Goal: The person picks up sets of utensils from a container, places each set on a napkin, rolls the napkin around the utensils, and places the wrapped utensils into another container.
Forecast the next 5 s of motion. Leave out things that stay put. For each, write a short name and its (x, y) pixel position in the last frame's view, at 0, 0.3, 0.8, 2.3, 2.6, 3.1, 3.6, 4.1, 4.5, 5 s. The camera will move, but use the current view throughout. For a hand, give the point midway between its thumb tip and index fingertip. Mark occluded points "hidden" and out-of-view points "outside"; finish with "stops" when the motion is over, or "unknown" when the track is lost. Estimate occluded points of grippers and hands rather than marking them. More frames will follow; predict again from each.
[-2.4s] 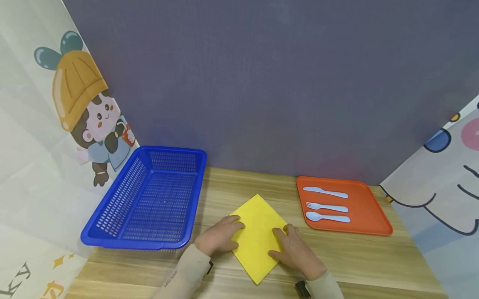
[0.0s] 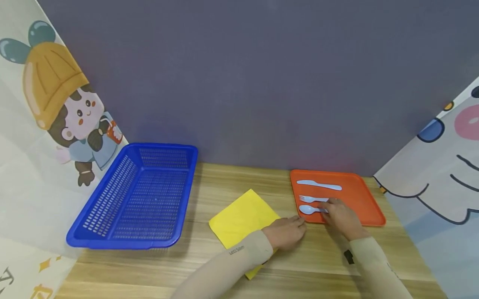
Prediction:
light blue plastic spoon: (318, 210) (318, 209) (315, 203) (252, 207) (247, 209) stops
left hand: (306, 233) (306, 234) (297, 232) (229, 235) (229, 235) (230, 235) (229, 236) (236, 231) (263, 232) (300, 236)
right hand: (321, 211) (320, 210) (321, 207) (256, 210) (252, 212) (249, 212) (249, 212) (253, 210) (269, 209) (311, 202)

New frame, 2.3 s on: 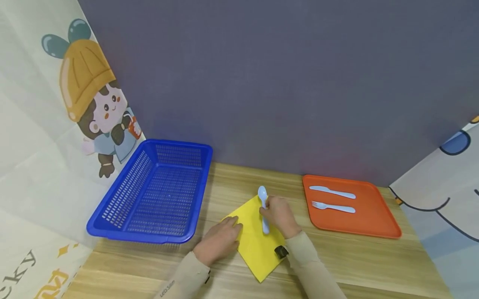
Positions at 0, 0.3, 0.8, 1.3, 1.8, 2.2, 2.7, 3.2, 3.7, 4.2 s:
light blue plastic fork: (334, 207) (334, 207) (334, 207) (334, 207) (334, 207) (334, 207) (334, 207) (323, 205) (323, 204) (303, 203)
left hand: (241, 236) (240, 236) (241, 236) (241, 236) (248, 232) (275, 235) (313, 242) (322, 243) (322, 241) (291, 241)
right hand: (268, 212) (264, 214) (261, 214) (260, 214) (265, 212) (281, 212) (325, 208) (332, 208) (331, 206) (309, 210)

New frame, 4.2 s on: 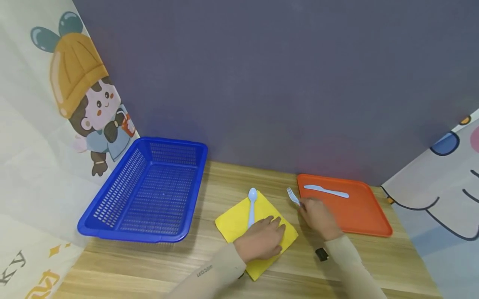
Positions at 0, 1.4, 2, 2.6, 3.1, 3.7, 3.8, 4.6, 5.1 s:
light blue plastic fork: (298, 202) (258, 210) (257, 210) (260, 205) stops
light blue plastic knife: (326, 190) (326, 190) (326, 190) (326, 190) (326, 190) (325, 190) (325, 190) (324, 188) (312, 189)
left hand: (285, 239) (241, 233) (241, 233) (246, 226) (291, 227) (318, 235) (318, 236) (314, 237) (271, 222)
right hand: (303, 209) (262, 207) (261, 208) (265, 207) (303, 199) (334, 193) (334, 194) (332, 194) (317, 196)

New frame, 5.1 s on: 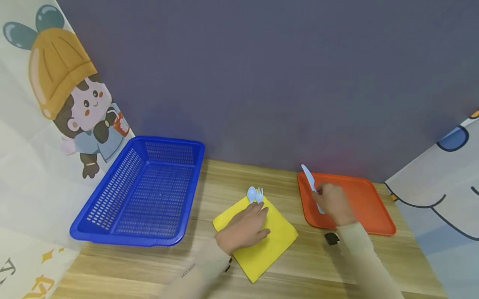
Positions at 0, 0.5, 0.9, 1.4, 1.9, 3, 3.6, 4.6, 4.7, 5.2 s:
yellow napkin: (268, 238) (268, 238) (268, 238) (268, 238) (268, 238) (268, 238) (252, 233) (257, 217) stops
light blue plastic knife: (313, 188) (279, 199) (265, 208) (262, 208) (261, 209) (256, 193) stops
left hand: (271, 223) (243, 230) (241, 236) (240, 236) (241, 236) (235, 251) (239, 248) (238, 222) (237, 220) (234, 217)
right hand: (318, 195) (283, 207) (270, 215) (267, 214) (268, 214) (275, 256) (274, 247) (283, 231) stops

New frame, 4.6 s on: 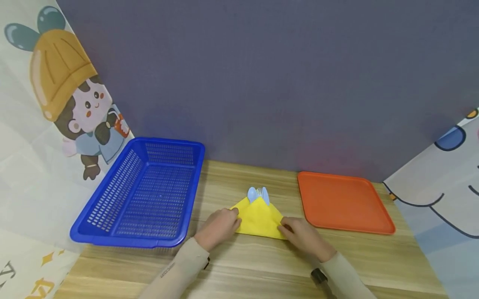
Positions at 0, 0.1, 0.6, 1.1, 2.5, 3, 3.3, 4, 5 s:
yellow napkin: (259, 219) (259, 219) (257, 219) (264, 219) (261, 216) (261, 216) (261, 216) (253, 212) (252, 213)
left hand: (239, 224) (238, 222) (235, 219) (257, 228) (265, 237) (265, 237) (266, 237) (266, 238) (257, 239)
right hand: (284, 233) (282, 231) (283, 231) (283, 231) (285, 225) (289, 235) (283, 230) (271, 224) (262, 227)

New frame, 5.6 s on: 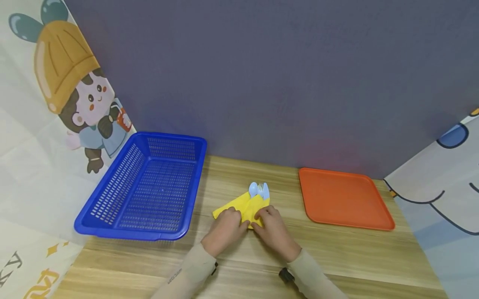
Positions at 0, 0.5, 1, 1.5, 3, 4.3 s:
left hand: (245, 227) (238, 221) (231, 218) (227, 218) (255, 218) (261, 224)
right hand: (257, 224) (251, 224) (250, 223) (250, 223) (253, 213) (258, 219)

